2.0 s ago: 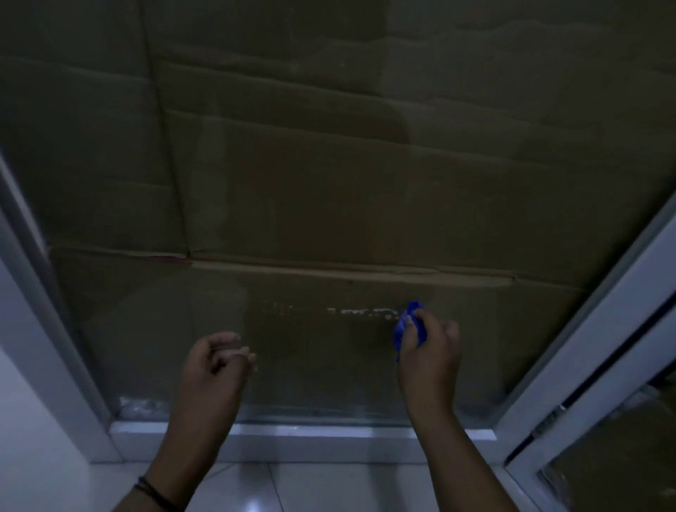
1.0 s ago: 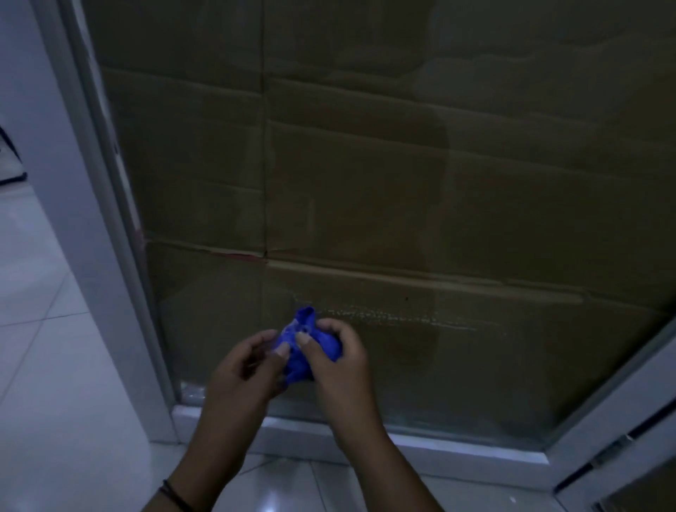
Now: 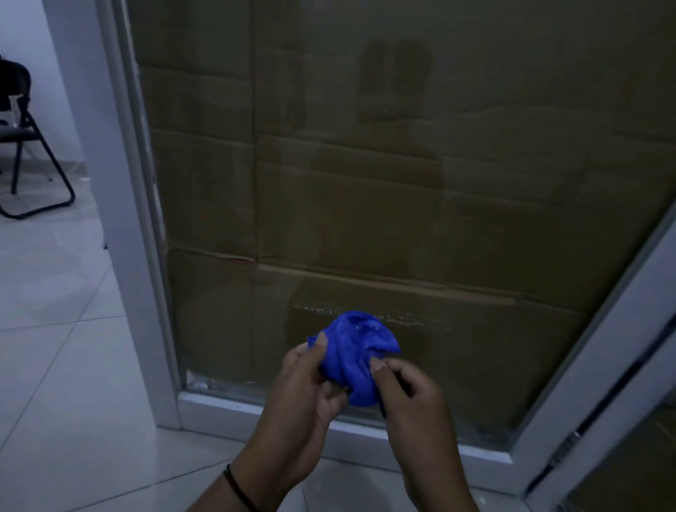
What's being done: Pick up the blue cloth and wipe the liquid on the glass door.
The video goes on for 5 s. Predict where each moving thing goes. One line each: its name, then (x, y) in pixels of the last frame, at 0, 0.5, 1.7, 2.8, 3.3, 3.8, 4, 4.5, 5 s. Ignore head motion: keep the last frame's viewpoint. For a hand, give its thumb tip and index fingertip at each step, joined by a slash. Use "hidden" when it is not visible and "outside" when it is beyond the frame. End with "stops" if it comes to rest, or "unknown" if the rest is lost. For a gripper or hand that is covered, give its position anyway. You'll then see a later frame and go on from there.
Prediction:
blue cloth: (356, 355) (380, 384) (266, 333) (338, 310) (443, 334) (491, 381) (489, 386) (509, 381) (483, 376)
left hand: (329, 339)/(338, 338) (360, 362)/(376, 345) (273, 344)/(269, 331) (334, 319)/(333, 315) (438, 346)/(436, 332) (484, 354)/(498, 357) (477, 355)/(488, 356) (485, 401)/(488, 387) (463, 368)/(469, 358)
right hand: (370, 359)/(362, 370) (416, 370)/(403, 373) (362, 394)/(356, 376) (434, 413)/(414, 390) (505, 431)/(485, 406) (484, 387)/(482, 380) (492, 389)/(489, 382) (517, 382)/(551, 366) (502, 376)/(506, 364)

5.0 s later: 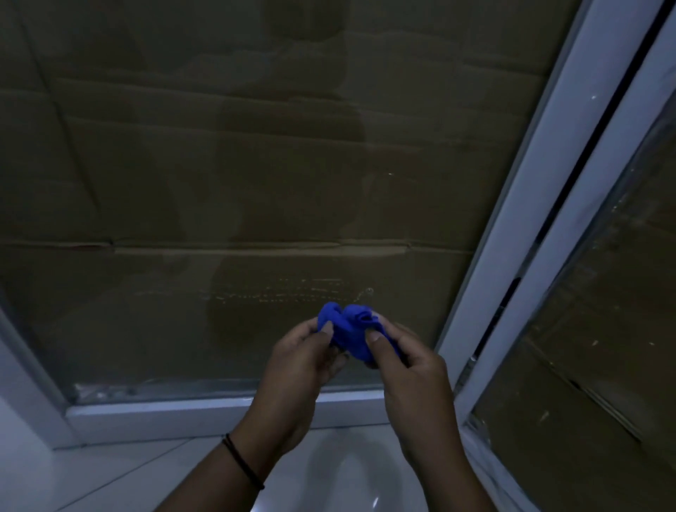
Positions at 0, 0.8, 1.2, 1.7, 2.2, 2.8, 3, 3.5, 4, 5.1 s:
blue cloth: (353, 330) (345, 343) (346, 351) (383, 298) (332, 304) (211, 297) (161, 300) (134, 327) (78, 332) (201, 293)
left hand: (337, 325)/(347, 314) (336, 323)/(358, 318) (325, 329)/(337, 322) (207, 331)/(212, 321) (150, 337)/(156, 328) (107, 342)/(113, 333) (112, 339)/(114, 329) (133, 317)/(149, 315) (80, 320)/(93, 317) (187, 292)/(182, 302)
right hand: (367, 328)/(364, 316) (339, 336)/(367, 305) (342, 346)/(352, 334) (381, 294)/(391, 287) (327, 307)/(336, 300) (200, 296)/(213, 288) (155, 301)/(165, 292) (130, 343)/(133, 310) (117, 346)/(123, 321) (318, 348)/(299, 336)

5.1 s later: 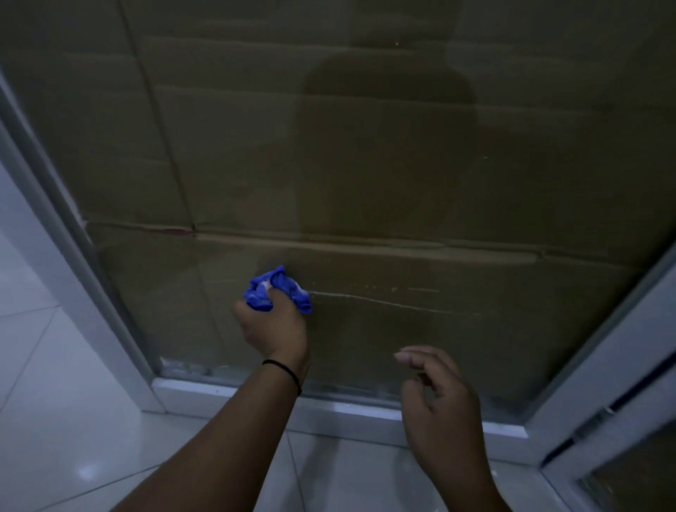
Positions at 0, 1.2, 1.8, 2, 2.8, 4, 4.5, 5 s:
blue cloth: (278, 289) (548, 340) (583, 394) (560, 384) (506, 418) (479, 322) (364, 304) (240, 293)
left hand: (264, 287)/(258, 298) (539, 333)/(548, 335) (582, 369)/(589, 361) (543, 352)/(566, 367) (500, 404)/(487, 359) (296, 341)/(299, 331) (228, 340)/(227, 329) (175, 337)/(173, 327)
right hand: (412, 379)/(392, 362) (633, 441)/(622, 415) (588, 405)/(595, 373) (581, 398)/(581, 375) (519, 421)/(531, 390) (478, 341)/(488, 319) (360, 320)/(370, 297) (237, 307)/(241, 286)

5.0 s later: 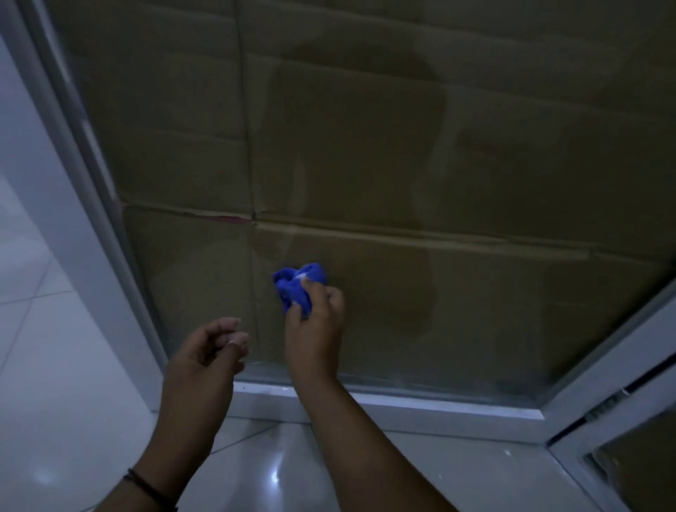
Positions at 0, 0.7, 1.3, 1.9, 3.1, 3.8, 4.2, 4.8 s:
blue cloth: (299, 286) (307, 386) (286, 366) (245, 337) (222, 208) (237, 308) (263, 248) (291, 320)
left hand: (242, 334)/(242, 324) (318, 368)/(335, 355) (319, 355)/(309, 345) (257, 338)/(239, 336) (237, 213)/(206, 193) (242, 315)/(234, 301) (260, 253)/(260, 229) (298, 333)/(282, 316)
right hand: (296, 301)/(299, 279) (315, 392)/(310, 364) (314, 369)/(307, 363) (309, 359)/(303, 355) (362, 347)/(357, 358) (371, 356)/(367, 361) (368, 352)/(361, 358) (398, 357)/(395, 361)

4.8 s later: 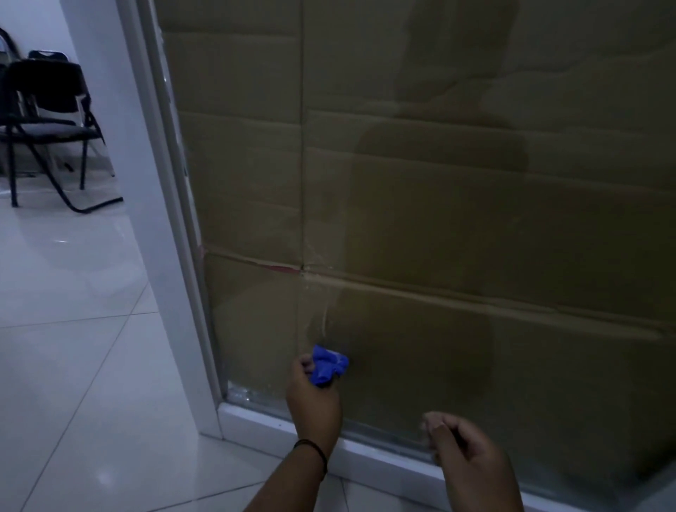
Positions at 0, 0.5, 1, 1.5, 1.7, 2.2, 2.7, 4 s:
blue cloth: (327, 364) (324, 313) (319, 264) (241, 137) (237, 186) (329, 334) (316, 348) (295, 351)
left hand: (333, 378)/(319, 359) (328, 322)/(320, 315) (324, 267)/(314, 266) (251, 121)/(221, 124) (252, 149)/(243, 155) (340, 305)/(359, 298) (288, 332)/(319, 331) (292, 339)/(317, 334)
right hand: (425, 419)/(420, 423) (430, 417)/(423, 421) (435, 411)/(430, 415) (450, 404)/(441, 410) (443, 406)/(437, 415) (336, 384)/(344, 370) (340, 325)/(326, 310) (305, 325)/(305, 321)

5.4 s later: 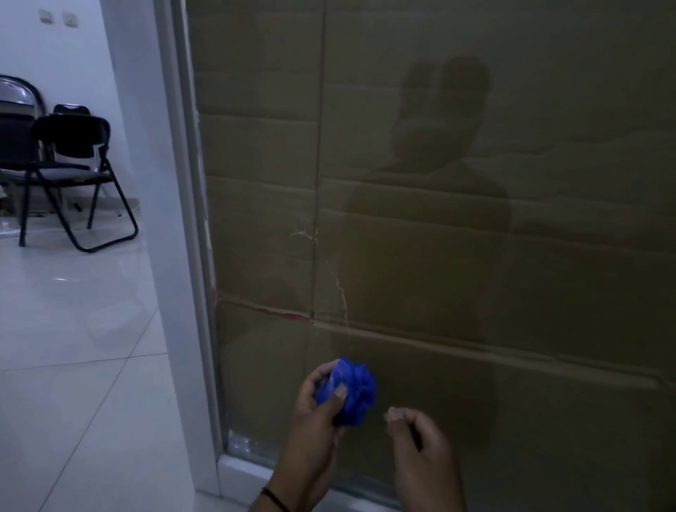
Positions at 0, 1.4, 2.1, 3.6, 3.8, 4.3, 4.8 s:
blue cloth: (348, 391) hidden (314, 239) (311, 308) (320, 306) (311, 249) (254, 65)

